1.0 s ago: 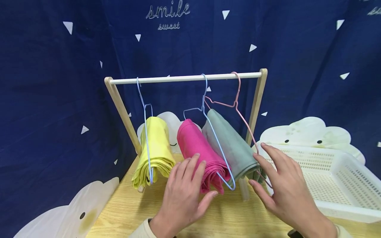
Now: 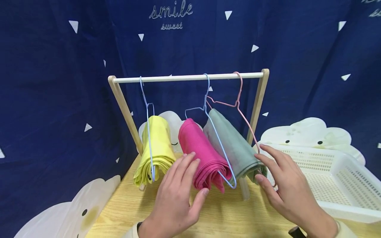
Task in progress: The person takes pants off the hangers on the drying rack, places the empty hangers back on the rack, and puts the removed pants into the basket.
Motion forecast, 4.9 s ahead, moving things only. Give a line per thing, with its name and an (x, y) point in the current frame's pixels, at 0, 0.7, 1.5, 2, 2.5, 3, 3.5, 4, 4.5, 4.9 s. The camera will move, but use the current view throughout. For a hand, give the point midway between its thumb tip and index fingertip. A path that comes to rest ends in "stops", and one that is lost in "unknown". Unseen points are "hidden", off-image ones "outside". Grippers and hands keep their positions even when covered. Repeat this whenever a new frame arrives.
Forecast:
left hand: (204, 174) (176, 158) (143, 144) (138, 140) (135, 133) (132, 125) (126, 123) (133, 121) stops
right hand: (256, 164) (261, 160) (261, 159) (262, 157) (261, 159) (261, 158) (261, 158) (261, 158) (261, 158) (260, 154)

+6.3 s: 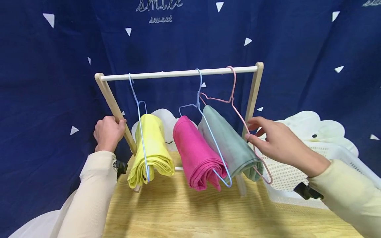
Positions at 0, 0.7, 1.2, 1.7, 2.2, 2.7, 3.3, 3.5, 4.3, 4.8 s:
right hand: (247, 132) (242, 117) (233, 107) (232, 104) (229, 109) (230, 107) (230, 105) (231, 105) (235, 103) (238, 102)

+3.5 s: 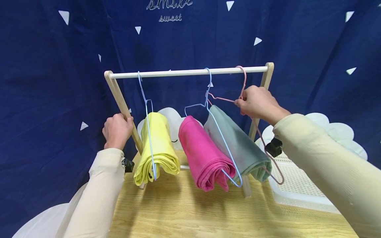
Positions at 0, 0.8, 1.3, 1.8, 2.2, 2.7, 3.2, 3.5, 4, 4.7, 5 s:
pink wire hanger: (239, 100) (242, 98) (246, 97) (250, 97) (256, 95) (268, 98) (282, 100) (291, 104) (297, 119) (289, 134) (284, 136)
folded gray-green pants: (236, 143) (239, 143) (241, 142) (245, 146) (250, 147) (260, 154) (275, 162) (285, 170) (294, 182) (289, 195) (285, 196)
right hand: (239, 105) (243, 103) (246, 102) (250, 103) (257, 100) (270, 105) (283, 106) (290, 109) (301, 125) (295, 138) (290, 140)

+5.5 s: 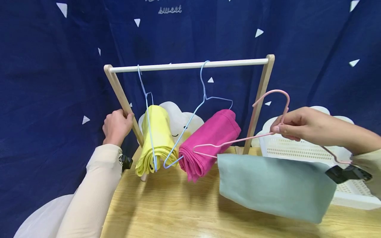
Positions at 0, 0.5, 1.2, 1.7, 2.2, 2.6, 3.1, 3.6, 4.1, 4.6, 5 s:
pink wire hanger: (277, 129) (277, 128) (274, 129) (274, 130) (271, 130) (270, 131) (267, 133) (267, 131) (267, 131) (264, 133) (262, 135)
folded gray-green pants: (276, 186) (276, 187) (274, 188) (273, 189) (272, 188) (271, 189) (269, 189) (267, 189) (266, 188) (265, 189) (265, 192)
left hand: (131, 116) (128, 112) (175, 129) (214, 169) (219, 173) (224, 177) (228, 172) (228, 169) (227, 169) (231, 169) (233, 172)
right hand: (282, 134) (282, 133) (278, 134) (275, 133) (273, 135) (271, 136) (267, 138) (266, 135) (267, 137) (264, 139) (262, 140)

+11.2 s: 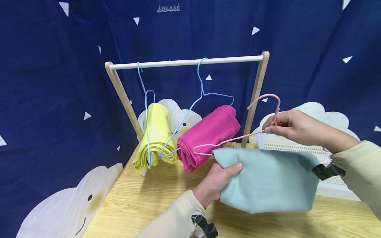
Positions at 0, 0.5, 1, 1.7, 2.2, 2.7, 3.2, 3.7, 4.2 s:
folded gray-green pants: (267, 180) (266, 179) (264, 179) (263, 177) stops
left hand: (243, 163) (243, 161) (240, 161) (236, 155) (237, 157) (238, 158) (238, 159) (238, 159) (235, 157)

